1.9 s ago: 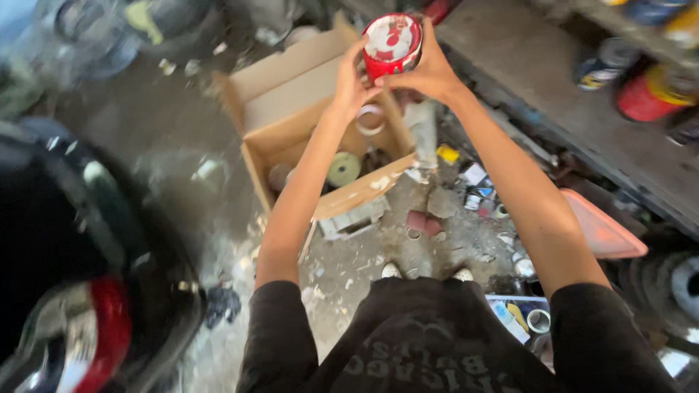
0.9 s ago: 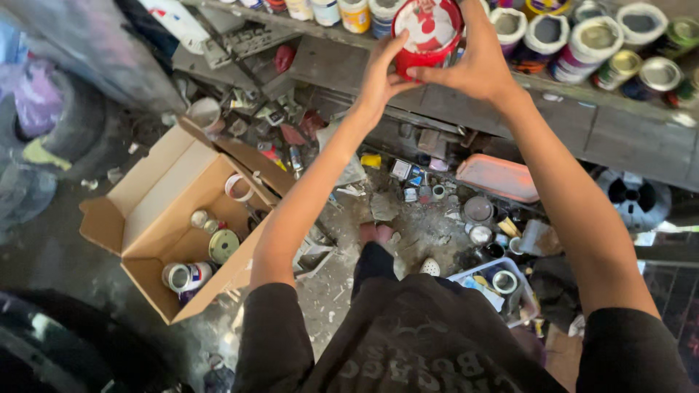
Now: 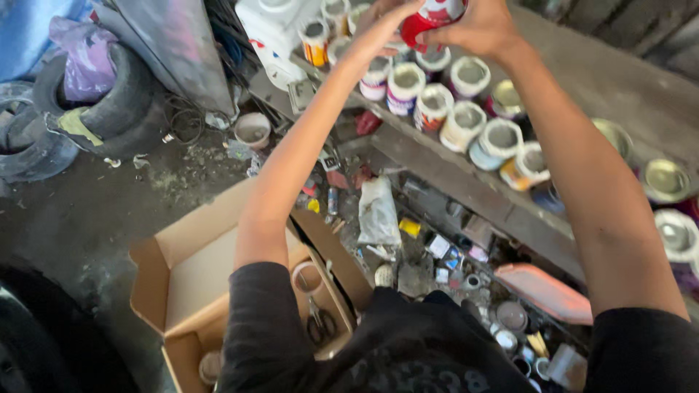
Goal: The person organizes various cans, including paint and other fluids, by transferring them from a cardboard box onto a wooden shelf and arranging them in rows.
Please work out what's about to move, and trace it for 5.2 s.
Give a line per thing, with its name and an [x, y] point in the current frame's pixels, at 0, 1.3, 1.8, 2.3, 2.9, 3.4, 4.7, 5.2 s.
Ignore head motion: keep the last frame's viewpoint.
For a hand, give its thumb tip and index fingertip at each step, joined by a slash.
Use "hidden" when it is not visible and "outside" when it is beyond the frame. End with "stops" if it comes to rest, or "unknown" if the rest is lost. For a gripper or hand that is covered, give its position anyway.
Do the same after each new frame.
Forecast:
red can with red-and-white lid: [434, 21] [395, 27] [385, 42] hidden hidden hidden hidden hidden
dark can with olive-gold lid: [288, 380] [288, 380] [288, 380] [288, 380] [288, 380] [288, 380] [240, 368] [259, 360]
white-and-purple can with silver top: outside outside outside outside outside [207, 377] [225, 313] [230, 310]
left hand: [412, 6]/[408, 8] [381, 16]/outside unknown
right hand: [424, 40]/[438, 4] [397, 42]/outside [400, 51]/[400, 35] [400, 76]/[399, 54] [258, 287]/[248, 266] [278, 337]/[247, 314] [269, 351]/[272, 310] [286, 353]/[272, 314]

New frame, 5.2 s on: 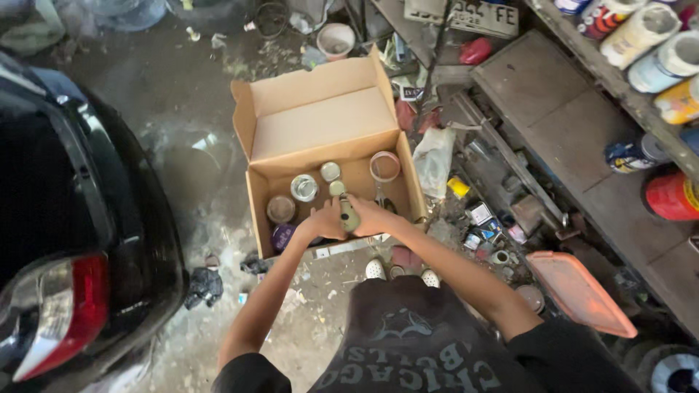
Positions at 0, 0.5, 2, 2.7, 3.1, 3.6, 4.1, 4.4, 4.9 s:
dark can with olive-gold lid: [347, 215] [347, 232] outside outside outside outside outside outside outside
left hand: [343, 238]/[334, 195] [340, 248]/[339, 206] outside outside outside outside outside outside outside
right hand: [353, 234]/[348, 196] [359, 243]/[347, 204] outside outside outside outside outside outside outside

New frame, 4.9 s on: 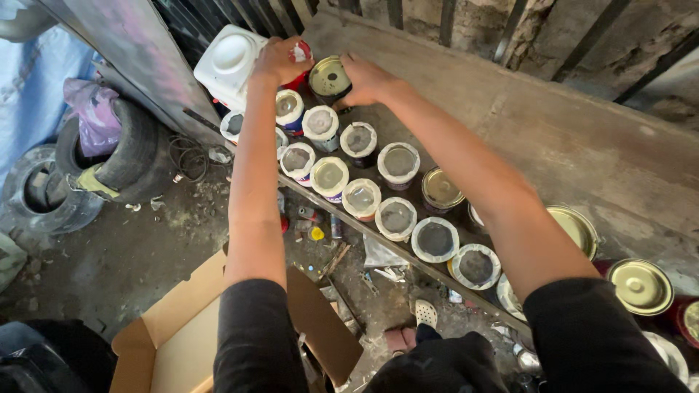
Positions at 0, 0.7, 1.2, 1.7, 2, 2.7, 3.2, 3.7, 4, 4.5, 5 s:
dark can with olive-gold lid: [330, 80] [331, 82] [247, 59] stops
small can with rusty brown lid: outside outside outside outside outside hidden hidden outside outside [285, 381] [323, 152]
left hand: [311, 64]/[300, 40] [309, 64]/[296, 46] [242, 245]/[226, 227] outside outside outside/[211, 392] outside/[208, 388] outside outside [328, 335]/[280, 286] [360, 137]/[330, 98]
right hand: [336, 113]/[342, 54] [349, 111]/[346, 51] [298, 185]/[279, 156] [213, 385]/[208, 372] [231, 391]/[226, 374] outside/[234, 380] outside outside outside/[238, 384] [319, 331]/[321, 289] [347, 148]/[357, 106]

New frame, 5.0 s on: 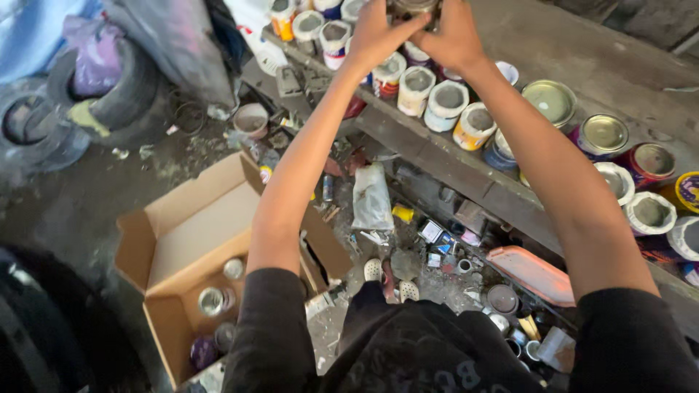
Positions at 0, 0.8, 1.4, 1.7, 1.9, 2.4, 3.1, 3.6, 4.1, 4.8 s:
small can with rusty brown lid: [414, 7] outside outside outside outside hidden hidden hidden hidden hidden
small can with purple lid: [203, 351] [203, 351] [203, 351] [203, 351] [203, 351] [203, 351] [203, 351] [213, 327] [187, 334] [163, 362]
left hand: [424, 23]/outside [401, 3]/outside [400, 16]/outside [388, 7]/outside outside [236, 221]/[223, 207] [173, 345]/[170, 330] [210, 336]/[205, 326] [192, 344]/[165, 332] [137, 368]/[116, 366]
right hand: [409, 37]/outside [405, 15]/outside [408, 19]/outside [398, 8]/outside [367, 3]/outside [255, 234]/[245, 222] [188, 340]/[175, 329] [217, 333]/[212, 323] [203, 351]/[173, 329] [179, 369]/[154, 343]

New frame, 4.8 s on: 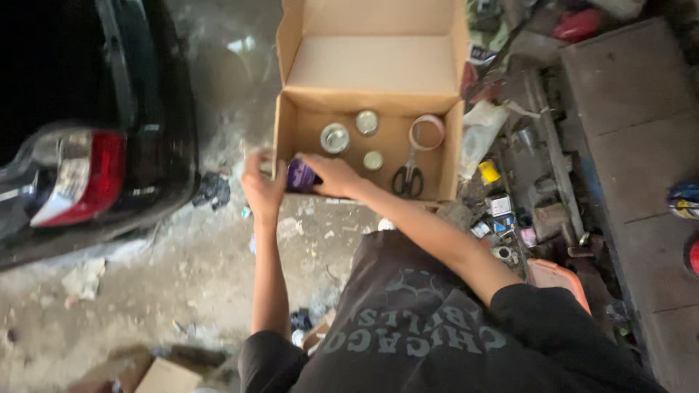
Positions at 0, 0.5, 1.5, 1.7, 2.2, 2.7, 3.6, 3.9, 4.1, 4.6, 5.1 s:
small can with purple lid: [301, 175] [297, 180] [328, 171] [337, 167] [559, 13] outside outside outside outside outside outside
left hand: [284, 166]/[269, 153] [279, 178]/[277, 190] [316, 163]/[310, 150] [325, 159]/[329, 154] outside outside outside outside outside outside outside
right hand: [309, 189]/[300, 153] [308, 193]/[295, 159] [324, 193]/[331, 150] [336, 189]/[340, 146] [542, 50]/outside outside outside outside outside outside outside

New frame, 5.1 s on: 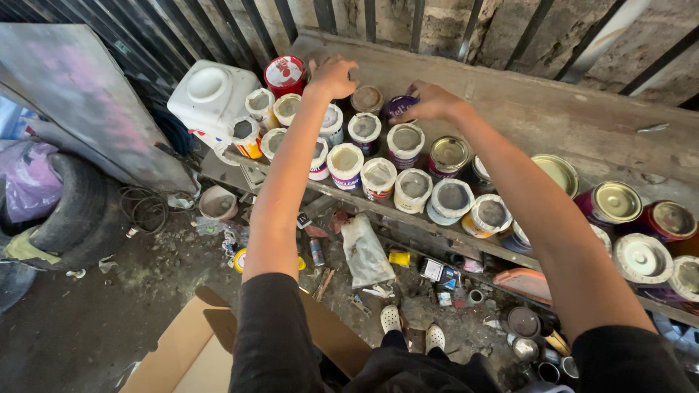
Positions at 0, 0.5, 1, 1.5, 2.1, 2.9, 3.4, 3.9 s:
left hand: [353, 86]/[355, 71] [358, 88]/[364, 75] [367, 93]/[376, 86] [369, 91]/[376, 83] [352, 82]/[352, 79] [374, 96]/[370, 91] unknown
right hand: [397, 125]/[412, 93] [396, 119]/[407, 96] [399, 120]/[409, 96] [400, 119]/[409, 98] [399, 111]/[409, 90] [398, 114]/[402, 96] [383, 139]/[384, 129] [234, 360]/[234, 342]

